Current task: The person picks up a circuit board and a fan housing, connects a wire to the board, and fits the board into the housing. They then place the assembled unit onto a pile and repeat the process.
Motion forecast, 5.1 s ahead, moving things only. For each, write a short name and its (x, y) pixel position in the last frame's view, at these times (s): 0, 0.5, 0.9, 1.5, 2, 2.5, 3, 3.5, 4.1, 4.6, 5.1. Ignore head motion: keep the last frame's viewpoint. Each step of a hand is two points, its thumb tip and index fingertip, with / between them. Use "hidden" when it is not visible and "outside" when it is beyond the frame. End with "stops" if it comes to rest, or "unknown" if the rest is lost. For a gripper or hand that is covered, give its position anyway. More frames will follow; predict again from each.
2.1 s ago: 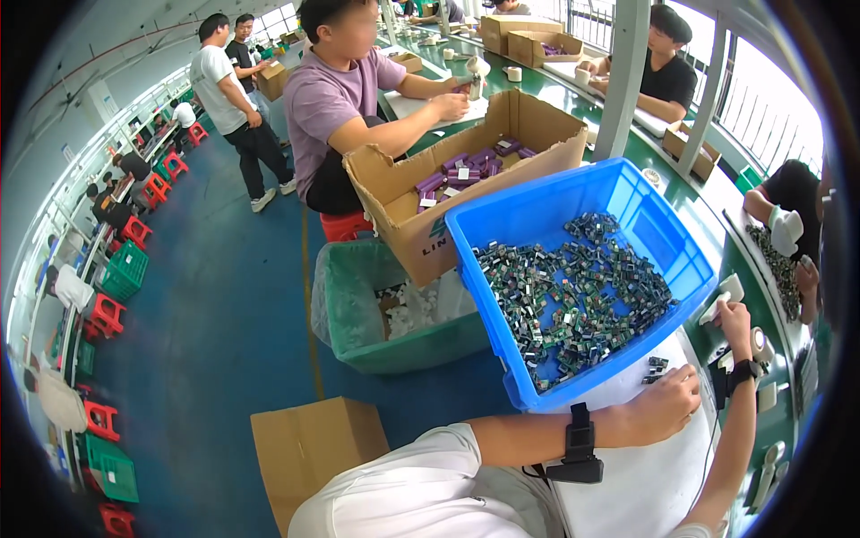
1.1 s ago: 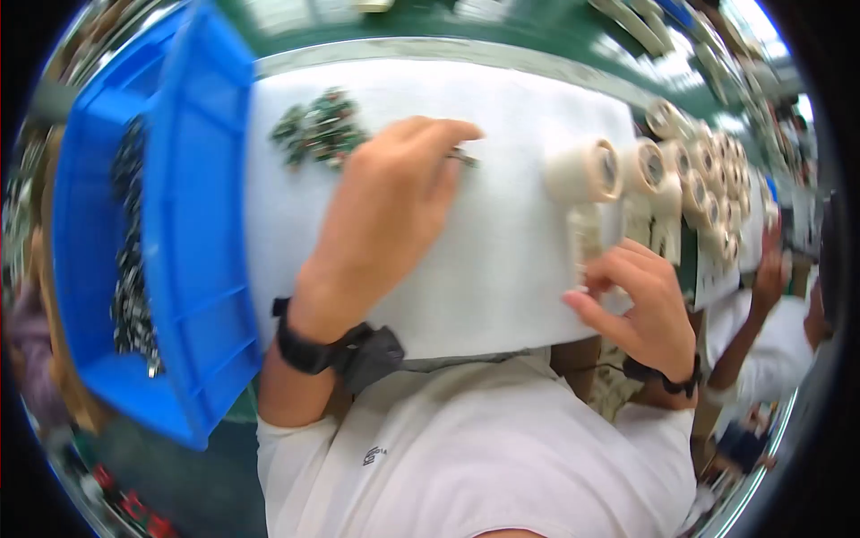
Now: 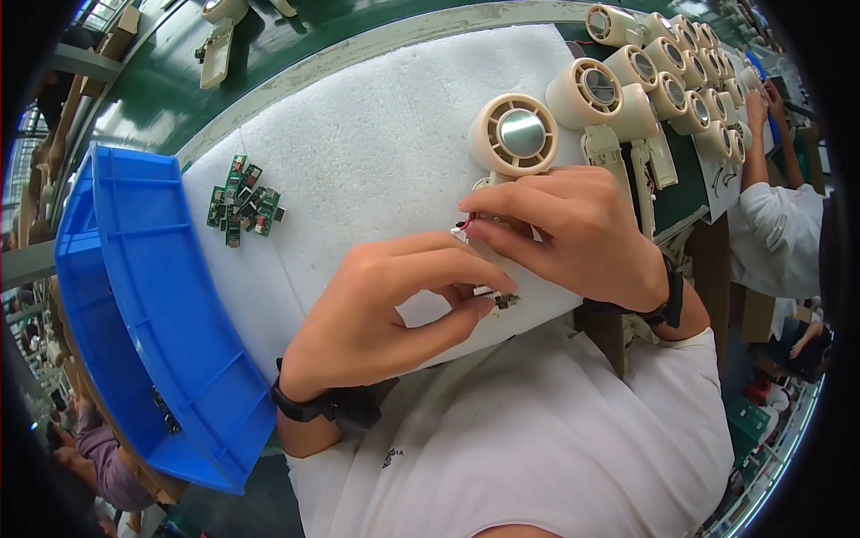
cream handheld fan housing: (508, 167) (502, 179) (502, 177) (494, 190) (495, 187) (494, 187) (489, 174) (475, 170) (441, 174) (432, 176) (477, 176)
small green circuit board: (501, 299) (423, 203) (453, 208) (463, 233) (463, 228) (461, 226) (457, 212) (438, 201) (409, 202) (418, 208) (452, 207)
left hand: (470, 316)/(502, 297) (404, 214)/(407, 169) (440, 232)/(453, 186) (434, 257)/(458, 206) (441, 254)/(458, 208) (440, 258)/(459, 205) (437, 246)/(453, 194) (423, 226)/(431, 177) (399, 219)/(405, 180) (400, 223)/(411, 184) (434, 232)/(446, 184)
right hand: (485, 229)/(477, 209) (489, 219)/(480, 207) (490, 217)/(483, 205) (487, 245)/(478, 228) (480, 242)/(475, 220) (485, 239)/(476, 220) (477, 226)/(466, 205) (497, 207)/(484, 188) (479, 257)/(472, 251) (485, 258)/(477, 249) (489, 220)/(487, 205)

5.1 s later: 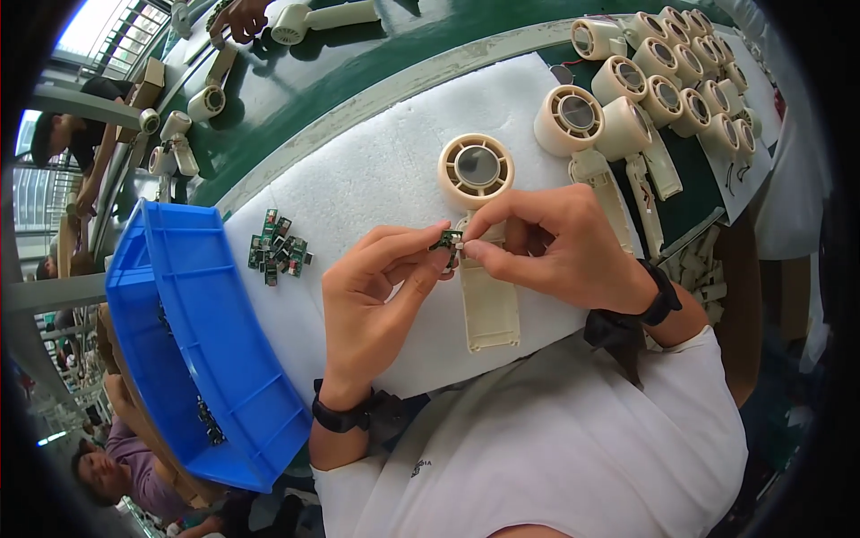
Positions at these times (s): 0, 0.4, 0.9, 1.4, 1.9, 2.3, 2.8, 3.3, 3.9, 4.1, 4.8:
cream handheld fan housing: (481, 210) (480, 205) (494, 220) (469, 284) (473, 272) (473, 270) (441, 287) (398, 316) (281, 71) stops
small green circuit board: (449, 243) (452, 240) (473, 262) (484, 307) (493, 263) (495, 255) (474, 260) (437, 319) hidden hidden hidden
cream handheld fan housing: (314, 20) (314, 20) (314, 20) (314, 20) (314, 20) (314, 20) (314, 20) (314, 20) (314, 20) (261, 64) (447, 24)
left hand: (436, 267)/(442, 224) (435, 265)/(444, 221) (459, 290)/(467, 249) (469, 327)/(470, 300) (483, 317)/(465, 288) (484, 314)/(463, 285) (481, 317)/(453, 281) (334, 264)/(310, 241) (351, 269)/(338, 256) (340, 268)/(330, 258) (356, 240)/(351, 238)
right hand: (483, 253)/(478, 240) (483, 245)/(481, 232) (495, 265)/(497, 250) (511, 295)/(508, 275) (519, 250)/(521, 219) (521, 234)/(532, 221) (504, 255)/(518, 242) (468, 244)/(395, 206) (278, 34)/(282, 12) (259, 97)/(259, 76) (470, 113)/(428, 115)

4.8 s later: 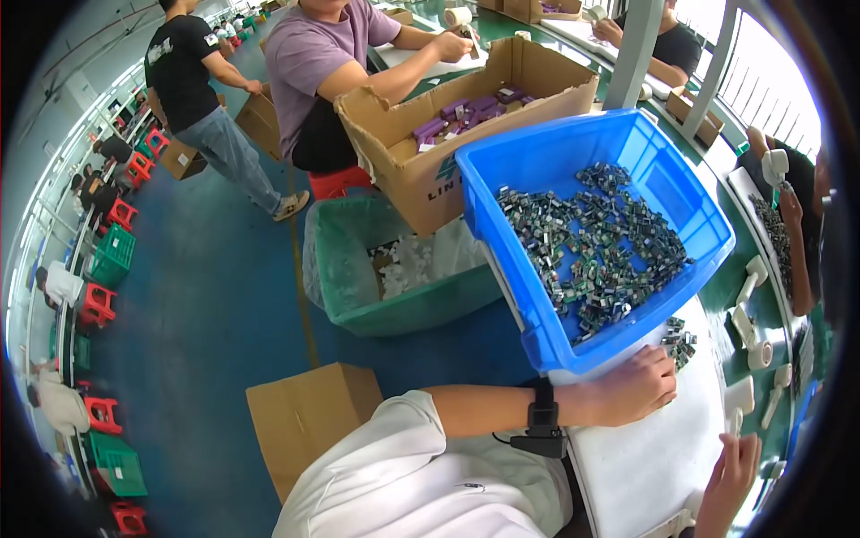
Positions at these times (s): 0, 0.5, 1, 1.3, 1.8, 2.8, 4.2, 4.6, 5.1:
cream handheld fan housing: (736, 410) (672, 459) (674, 453) (677, 458) (625, 470) (640, 481) stops
small green circuit board: (664, 393) (667, 393) (674, 399) (665, 412) (648, 435) (669, 457) (655, 470) (655, 473) (648, 481)
left hand: (668, 399)/(666, 392) (654, 395)/(661, 392) (663, 408)/(674, 400) (654, 473)/(664, 464) (635, 449)/(659, 426) (656, 461)/(681, 449) (646, 468)/(669, 462) (645, 469)/(666, 471) (638, 476)/(659, 477)
right hand: (727, 458)/(731, 441) (659, 478)/(673, 461) (653, 466)/(662, 449) (659, 474)/(660, 465) (616, 475)/(629, 470) (643, 481)/(655, 477) (645, 488)/(655, 484) (642, 490)/(656, 484) (640, 493)/(653, 487)

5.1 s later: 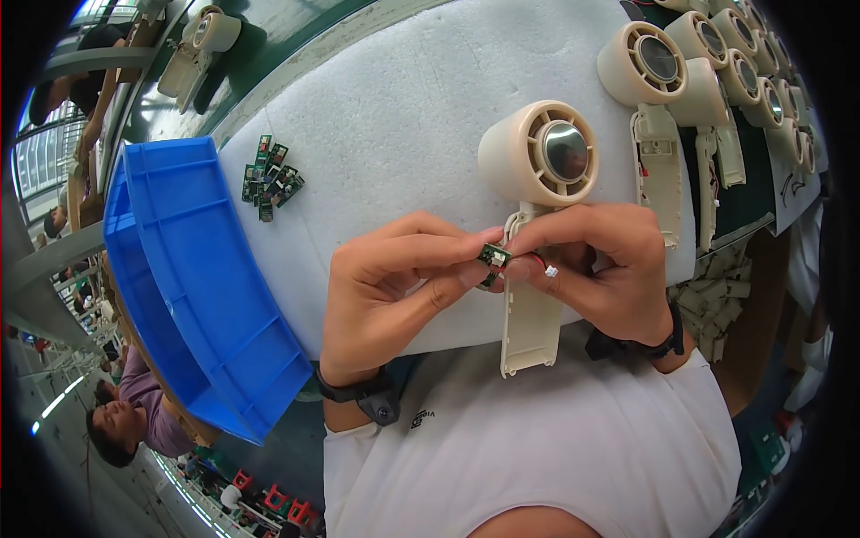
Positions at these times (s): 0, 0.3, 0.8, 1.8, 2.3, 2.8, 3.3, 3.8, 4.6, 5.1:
cream handheld fan housing: (536, 202) (536, 202) (543, 196) (537, 187) (536, 188) (533, 187) (531, 180) (524, 194) (427, 168) outside
small green circuit board: (492, 261) (488, 260) (501, 250) (498, 234) (495, 230) (503, 231) (499, 242) (479, 260) (349, 249) (242, 102)
left hand: (470, 282)/(494, 238) (473, 280)/(497, 237) (479, 274)/(500, 229) (476, 257)/(496, 211) (473, 257)/(495, 209) (476, 254)/(499, 213) (473, 263)/(493, 237) (468, 276)/(469, 257) (312, 216)/(276, 184) (314, 205)/(285, 181)
right hand: (515, 274)/(513, 249) (513, 274)/(519, 248) (509, 266)/(520, 245) (542, 250)/(526, 235) (532, 255)/(518, 231) (529, 238)/(527, 198) (521, 246)/(534, 205) (494, 274)/(514, 248) (465, 115)/(396, 32) outside

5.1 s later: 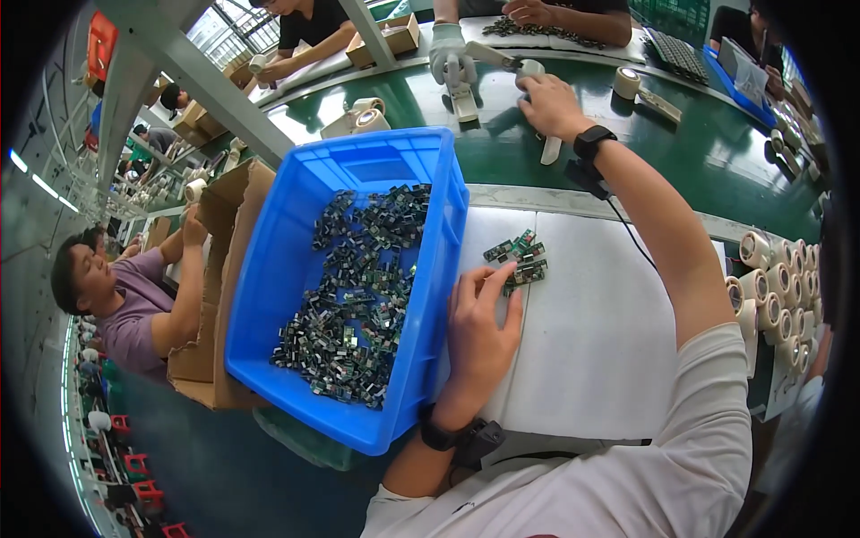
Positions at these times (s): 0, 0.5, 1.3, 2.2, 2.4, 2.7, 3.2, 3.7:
small green circuit board: (565, 206) (522, 129) hidden hidden hidden hidden hidden hidden
cream handheld fan housing: (642, 94) (622, 89) (641, 106) (652, 308) (645, 333) stops
small green circuit board: hidden hidden (503, 273) (612, 323) (622, 349) (619, 305) (662, 312) (647, 323)
left hand: (514, 295)/(511, 265) (511, 298)/(509, 272) (511, 286)/(507, 263) (609, 334)/(621, 310) (625, 356)/(637, 332) (620, 320)/(625, 288) (669, 331)/(671, 289) (640, 332)/(656, 295)
right hand: (525, 104)/(523, 85) (633, 109)/(653, 97) (661, 99)/(667, 99) (670, 374)/(677, 349) (625, 425)/(634, 396) (540, 476)/(538, 453) (527, 461)/(518, 461) (537, 463)/(534, 458)

